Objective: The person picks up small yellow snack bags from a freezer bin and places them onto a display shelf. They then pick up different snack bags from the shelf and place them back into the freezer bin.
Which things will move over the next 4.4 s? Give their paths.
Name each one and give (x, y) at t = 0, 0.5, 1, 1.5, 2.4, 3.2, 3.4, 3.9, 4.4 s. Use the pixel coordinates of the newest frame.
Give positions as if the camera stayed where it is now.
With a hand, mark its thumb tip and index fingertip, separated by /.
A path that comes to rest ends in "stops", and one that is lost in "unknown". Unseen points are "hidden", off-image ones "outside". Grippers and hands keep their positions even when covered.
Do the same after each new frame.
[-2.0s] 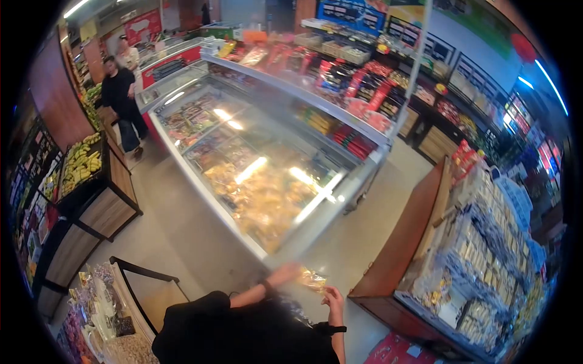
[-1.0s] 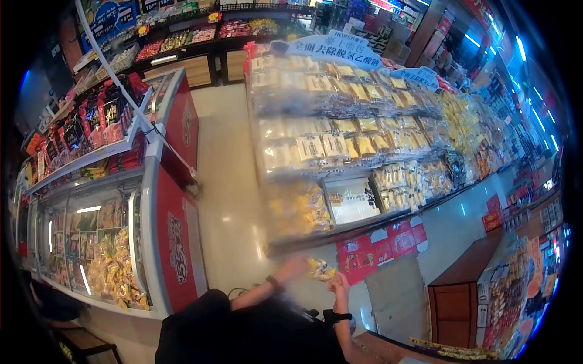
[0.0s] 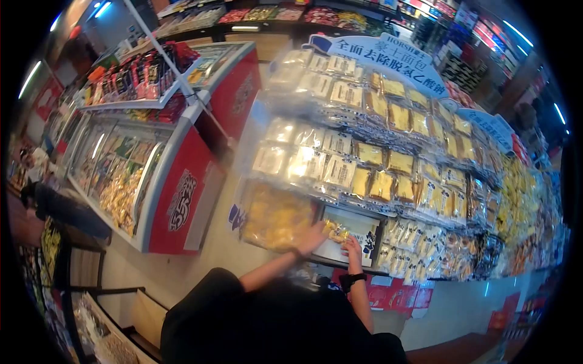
small yellow snack bag: (335, 232) (333, 220) stops
small yellow snack bag: hidden hidden hidden hidden hidden hidden (114, 217) (112, 227) (147, 262)
left hand: (328, 233)/(326, 226) (337, 239)/(334, 227) (308, 252)/(310, 246) (211, 277)/(212, 273) (133, 248)/(136, 246) (110, 215)/(111, 211) (113, 216)/(114, 212) (111, 223)/(115, 224) (146, 249)/(150, 251)
right hand: (345, 244)/(346, 235) (343, 231)/(344, 220) (321, 245)/(318, 246) (222, 268)/(220, 269) (139, 240)/(138, 241) (113, 218)/(117, 210) (111, 222)/(117, 216) (113, 232)/(115, 230) (149, 270)/(150, 266)

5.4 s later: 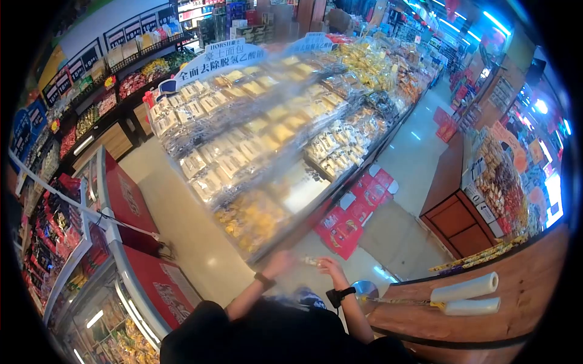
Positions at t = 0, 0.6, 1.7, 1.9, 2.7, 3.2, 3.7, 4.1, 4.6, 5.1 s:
small yellow snack bag: (308, 261) (302, 209) (288, 197) stops
left hand: (296, 258)/(296, 259) (296, 211)/(298, 210) (297, 203)/(291, 198) (298, 201)/(293, 197) (273, 327)/(271, 323) outside/(249, 356) outside outside outside outside
right hand: (323, 263)/(318, 260) (315, 206)/(311, 204) (303, 200)/(298, 195) (307, 193)/(303, 190) (265, 313)/(265, 313) (233, 355)/(234, 354) outside outside outside outside

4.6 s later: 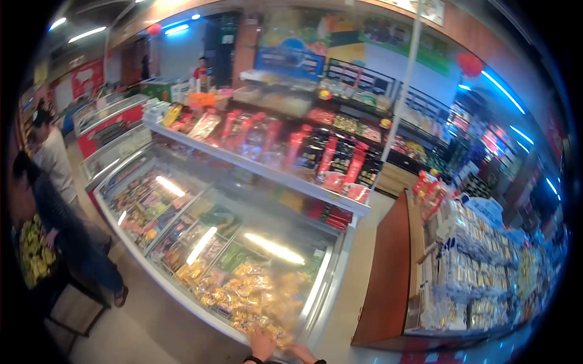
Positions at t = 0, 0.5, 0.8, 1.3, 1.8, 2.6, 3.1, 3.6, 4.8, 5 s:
small yellow snack bag: (279, 338) (302, 349) outside outside (433, 360) (449, 331) (446, 328) stops
left hand: (273, 337)/(265, 330) (305, 353)/(306, 353) outside outside (447, 344)/(445, 345) (459, 325)/(457, 322) (458, 329)/(457, 325) (463, 328)/(462, 326) outside outside
right hand: (285, 346)/(283, 345) (319, 356)/(317, 355) outside outside (449, 362)/(449, 359) (463, 329)/(463, 326) (462, 324)/(461, 322) (466, 324)/(468, 318) (390, 358)/(388, 358) outside

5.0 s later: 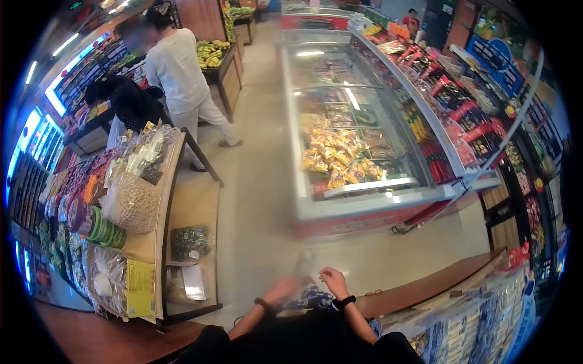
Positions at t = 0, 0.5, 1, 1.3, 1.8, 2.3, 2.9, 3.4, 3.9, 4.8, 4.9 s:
small yellow snack bag: hidden hidden hidden hidden (308, 164) (306, 209) (310, 322) outside outside outside outside
left hand: (295, 284)/(296, 284) (297, 217)/(298, 217) (300, 171)/(301, 175) (305, 148)/(307, 146) (305, 157)/(304, 159) (305, 201)/(305, 200) (322, 316)/(318, 313) outside/(331, 362) outside outside outside
right hand: (324, 274)/(322, 273) (319, 220)/(318, 220) (315, 192)/(315, 192) (303, 181)/(310, 179) (301, 170)/(302, 170) (308, 218)/(307, 218) (302, 332)/(304, 330) outside outside outside outside

